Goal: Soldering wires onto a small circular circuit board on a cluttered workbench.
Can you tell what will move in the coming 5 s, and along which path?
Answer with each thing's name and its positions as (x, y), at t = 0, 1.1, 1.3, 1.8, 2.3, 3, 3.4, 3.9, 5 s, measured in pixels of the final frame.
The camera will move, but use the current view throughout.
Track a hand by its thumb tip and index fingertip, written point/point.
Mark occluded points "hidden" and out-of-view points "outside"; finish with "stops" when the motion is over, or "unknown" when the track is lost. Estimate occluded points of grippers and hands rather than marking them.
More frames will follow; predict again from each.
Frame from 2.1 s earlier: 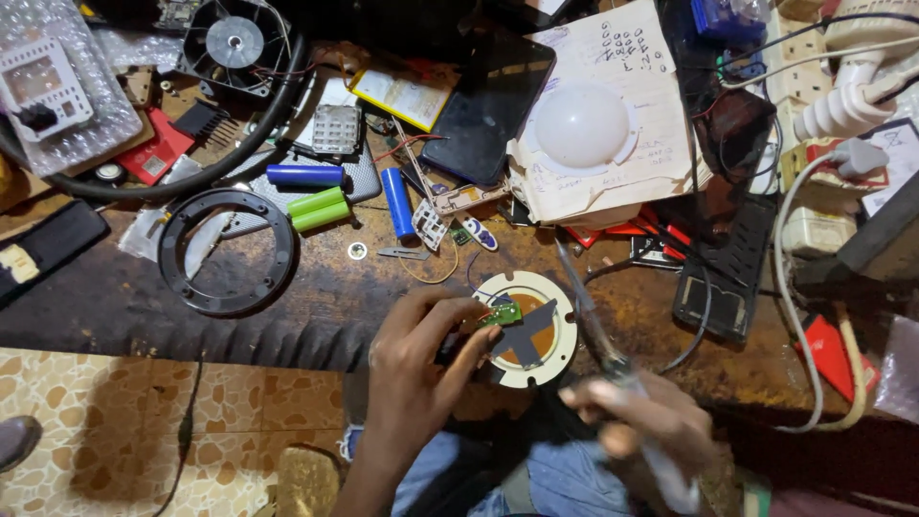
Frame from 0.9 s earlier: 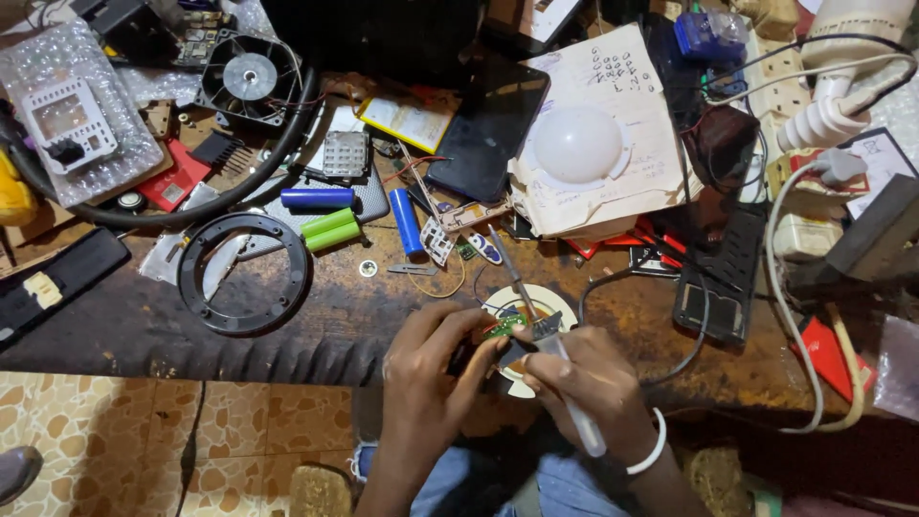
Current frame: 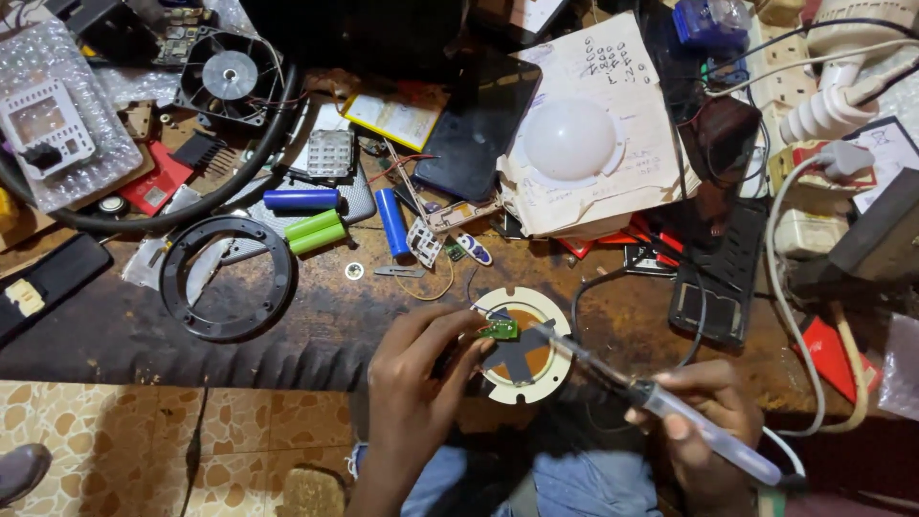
soldering iron with translucent handle: (655, 398) (641, 389) (643, 390) (639, 389) (637, 388) (646, 390) (640, 389) (658, 389) (661, 386)
small green circuit board with wires: (500, 330) (498, 333) (498, 332) (498, 330) (497, 328) (497, 328) (498, 328) (493, 329) (502, 351)
left hand: (487, 340)/(483, 321) (488, 343)/(483, 327) (488, 341)/(484, 325) (488, 338)/(483, 326) (491, 339)/(483, 326) (491, 339)/(483, 323) (491, 336)/(483, 320) (476, 343)/(463, 319) (381, 359)/(384, 311)
right hand: (670, 415)/(672, 380) (650, 402)/(646, 374) (653, 404)/(647, 376) (653, 402)/(647, 374) (650, 404)/(644, 375) (661, 401)/(655, 375) (654, 403)/(649, 374) (674, 404)/(668, 371) (680, 405)/(670, 370)

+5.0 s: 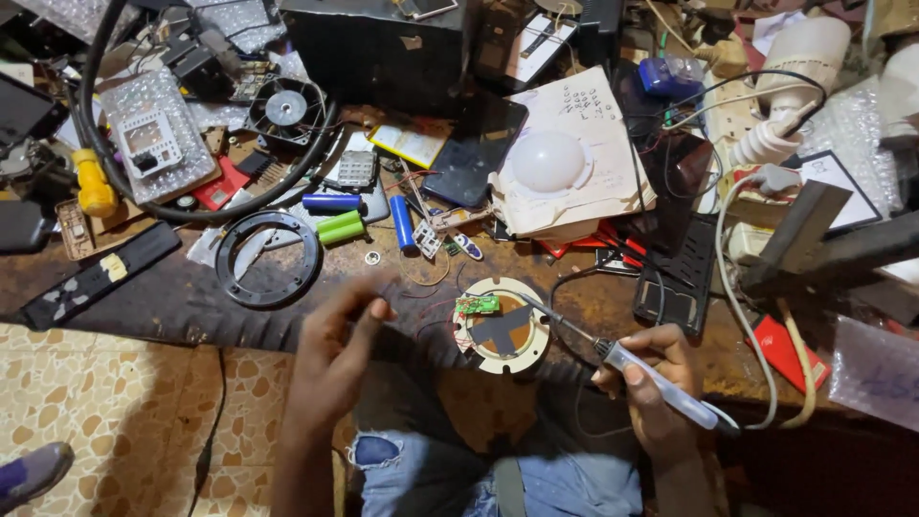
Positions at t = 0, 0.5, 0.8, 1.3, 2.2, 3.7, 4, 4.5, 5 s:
soldering iron with translucent handle: (617, 356) (618, 357) (616, 359) (616, 360) (602, 361) (597, 364) stops
left hand: (384, 306)/(389, 271) (438, 340)/(446, 335) (468, 351)/(465, 335) (476, 346)/(474, 339) (472, 320)/(473, 314) stops
right hand: (630, 368)/(628, 347) (630, 368)/(628, 347) (628, 369)/(625, 349) (626, 371)/(627, 350) (610, 371)/(612, 352) (603, 372)/(606, 356) (603, 375)/(606, 358) (609, 377)/(612, 361) (607, 376)/(612, 363)

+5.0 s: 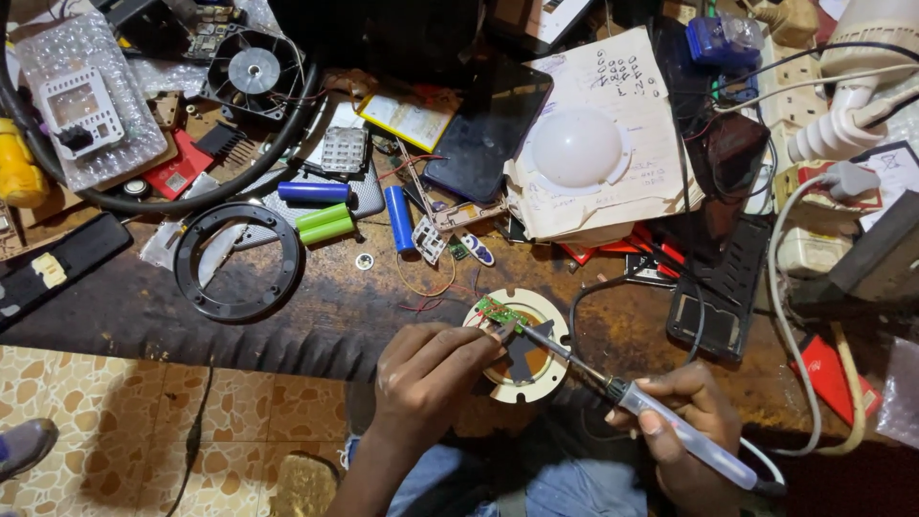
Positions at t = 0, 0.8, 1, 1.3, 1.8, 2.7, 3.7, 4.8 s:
left hand: (488, 349)/(494, 345) (494, 348)/(497, 343) (497, 351)/(496, 346) (527, 391)/(497, 348) (513, 371)/(494, 351) (492, 344)/(489, 341) stops

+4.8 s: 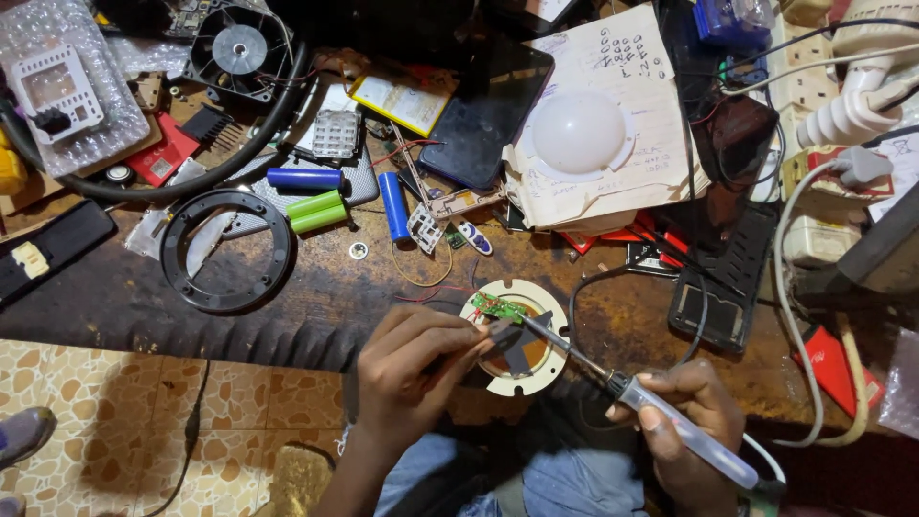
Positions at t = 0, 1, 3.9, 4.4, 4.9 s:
soldering iron with translucent handle: (635, 395) (634, 394) (637, 376) (667, 438) (661, 425)
small green circuit board with wires: (498, 307) (497, 306) (507, 280) stops
round cream plate with taped centre: (514, 337) (514, 337) (504, 307) (507, 312) (504, 320)
left hand: (487, 342)/(482, 338) (490, 342)/(491, 333) (499, 287)/(502, 273) (496, 294)/(507, 274) (495, 298)/(504, 272)
right hand: (645, 402)/(643, 384) (645, 405)/(647, 385) (618, 359)/(576, 349) (679, 417)/(654, 442) (670, 403)/(641, 435)

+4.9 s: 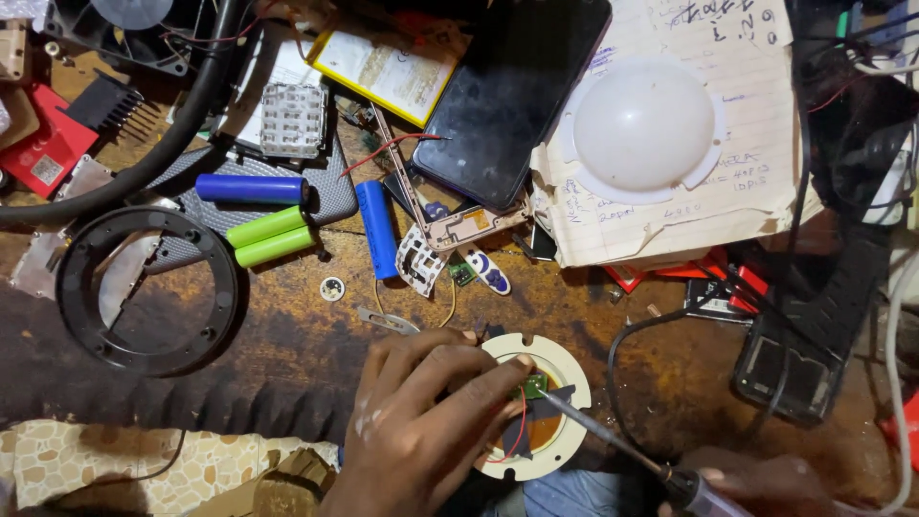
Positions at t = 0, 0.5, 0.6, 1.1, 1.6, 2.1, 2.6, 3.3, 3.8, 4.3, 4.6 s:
soldering iron with translucent handle: (696, 495) (695, 490) (694, 490) (685, 494) (675, 504) (682, 485) (684, 493) (678, 472) (684, 495) stops
left hand: (511, 403)/(524, 364) (515, 411)/(520, 371) (517, 411)/(518, 373) (523, 412)/(509, 384) (520, 411)/(500, 386) (521, 412)/(508, 380) (519, 414)/(507, 379) (518, 415)/(509, 380) stops
right hand: (710, 471)/(670, 502) (702, 462)/(661, 496) (701, 462)/(660, 497) (702, 467)/(650, 480) (687, 480)/(641, 511) (694, 458)/(650, 489) outside/(701, 474) (688, 456)/(646, 488) (709, 505)/(703, 465) (710, 514)/(705, 456) (709, 513)/(704, 457)

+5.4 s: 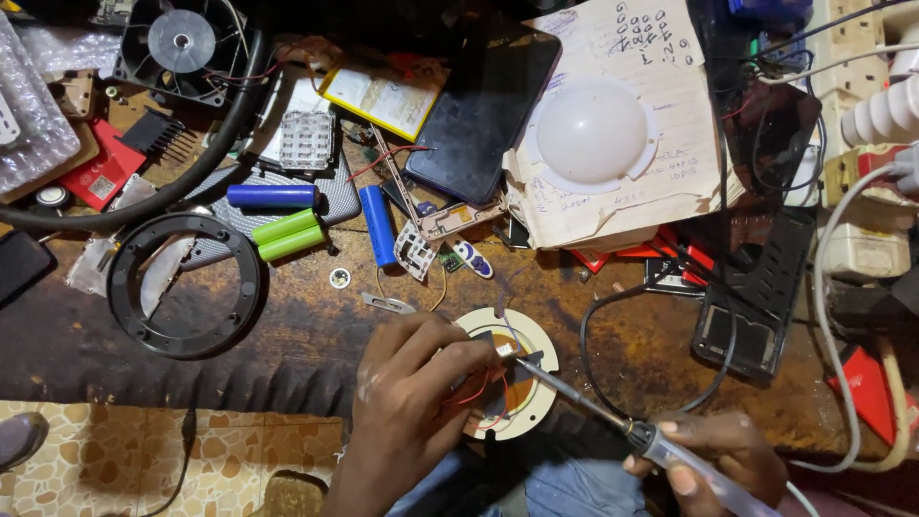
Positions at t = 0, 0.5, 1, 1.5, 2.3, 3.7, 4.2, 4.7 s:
soldering iron with translucent handle: (658, 448) (678, 455) (686, 458) (685, 468) (680, 451) (663, 434) stops
left hand: (480, 378)/(494, 355) (479, 381)/(494, 361) (475, 384)/(488, 367) (471, 382)/(488, 370) (494, 373)/(482, 353) (497, 376)/(489, 351) stops
right hand: (681, 459)/(668, 415) (688, 430)/(652, 449) (709, 470)/(694, 436) (707, 480)/(684, 439) (701, 468)/(693, 428) (661, 445)/(675, 420) (654, 446)/(668, 425) (653, 445)/(667, 422)

